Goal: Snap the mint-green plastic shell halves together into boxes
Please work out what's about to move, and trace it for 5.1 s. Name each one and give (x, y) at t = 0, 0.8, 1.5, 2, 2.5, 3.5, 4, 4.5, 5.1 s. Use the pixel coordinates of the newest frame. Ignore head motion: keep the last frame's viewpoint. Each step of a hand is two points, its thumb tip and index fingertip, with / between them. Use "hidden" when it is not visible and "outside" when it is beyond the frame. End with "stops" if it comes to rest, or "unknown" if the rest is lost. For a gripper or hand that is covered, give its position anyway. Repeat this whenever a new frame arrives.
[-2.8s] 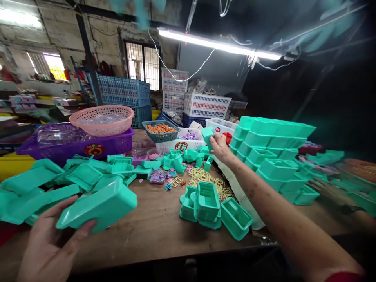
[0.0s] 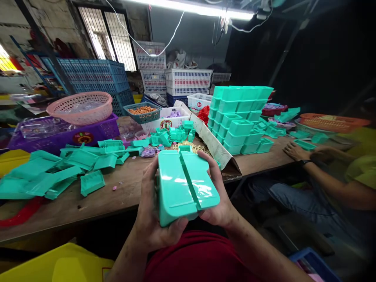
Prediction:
mint-green plain shell half: (175, 188) (158, 222) (178, 179) (187, 188) (155, 195) (192, 180) (204, 180) (174, 186) (180, 189)
mint-green shell half with round tab: (200, 179) (188, 200) (191, 164) (187, 168) (150, 177) (192, 165) (194, 165) (168, 174) (181, 175)
left hand: (189, 218)/(159, 157) (180, 257)/(129, 201) (179, 195)/(158, 169) (191, 203)/(172, 163) (171, 222)/(134, 175) (204, 192)/(187, 157) (211, 202)/(188, 162) (175, 195)/(161, 161) (186, 191)/(177, 160)
right hand: (196, 221)/(197, 153) (189, 263)/(191, 163) unknown

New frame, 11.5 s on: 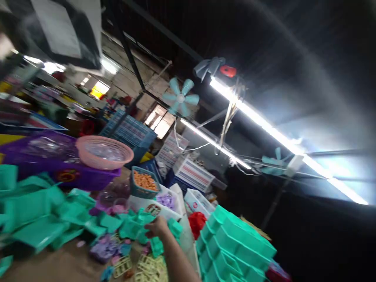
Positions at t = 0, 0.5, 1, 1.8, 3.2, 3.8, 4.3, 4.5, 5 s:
mint-green shell half with round tab: hidden (162, 212) (187, 238) outside outside outside outside outside outside

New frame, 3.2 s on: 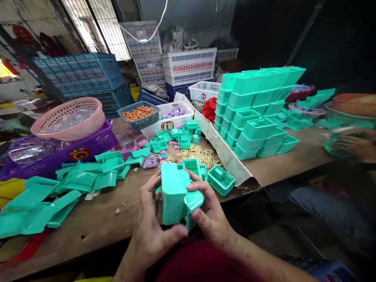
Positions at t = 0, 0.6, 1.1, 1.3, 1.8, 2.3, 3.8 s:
mint-green plain shell half: (172, 193) (172, 195) (172, 192) (176, 191) (177, 191) (182, 195) (180, 192)
mint-green shell half with round tab: (192, 199) (194, 181) (195, 182) (197, 180) (198, 181) (203, 181) (196, 179)
left hand: (178, 223)/(161, 175) (188, 216)/(150, 170) (190, 214)/(157, 167) (195, 210)/(160, 166) (189, 229)/(160, 171) (199, 220)/(164, 172) (179, 212)/(159, 169)
right hand: (189, 216)/(185, 191) (197, 206)/(195, 182) (199, 203)/(195, 183) (200, 204)/(197, 182) (200, 205)/(197, 182) (208, 212)/(205, 183) (199, 196)/(194, 173)

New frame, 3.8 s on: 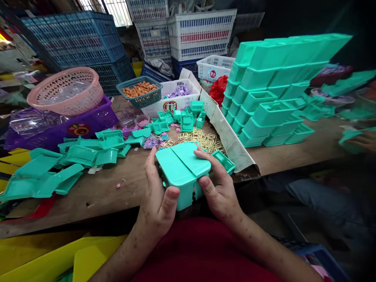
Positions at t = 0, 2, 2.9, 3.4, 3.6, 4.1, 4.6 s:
mint-green plain shell half: (175, 172) (166, 240) (159, 249) (165, 235) (164, 233) (166, 225) (178, 212)
mint-green shell half with round tab: (193, 160) (162, 209) (159, 220) (164, 211) (162, 210) (163, 248) (183, 238)
left hand: (171, 191)/(154, 147) (160, 270)/(153, 200) (149, 241)/(153, 200) (147, 237)/(159, 197) (142, 238)/(156, 194) (147, 201)/(161, 199) outside/(162, 203)

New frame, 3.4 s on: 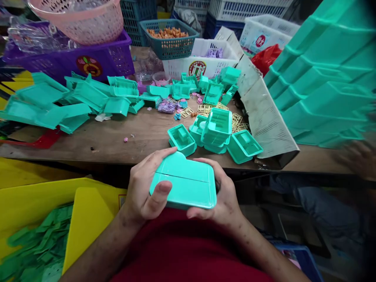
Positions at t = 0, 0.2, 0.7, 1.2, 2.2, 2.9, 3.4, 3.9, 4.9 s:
mint-green plain shell half: (182, 193) (180, 190) (183, 183) (208, 170) (220, 174) (205, 169) (202, 172) (207, 181) (217, 181)
mint-green shell half with round tab: (184, 168) (181, 167) (177, 205) (211, 199) (223, 205) (212, 192) (208, 195) (211, 214) (219, 207)
left hand: (168, 186)/(179, 152) (162, 185)/(174, 149) (166, 152)/(178, 158) (207, 255)/(188, 155) (231, 254)/(194, 150) (216, 212)/(205, 161) (213, 214)/(198, 166) (205, 224)/(186, 185) (221, 236)/(212, 171)
right hand: (179, 223)/(191, 162) (179, 214)/(190, 160) (193, 234)/(205, 162) (227, 213)/(221, 161) (265, 158)/(233, 156) (234, 183)/(211, 153) (223, 184)/(204, 159) unknown

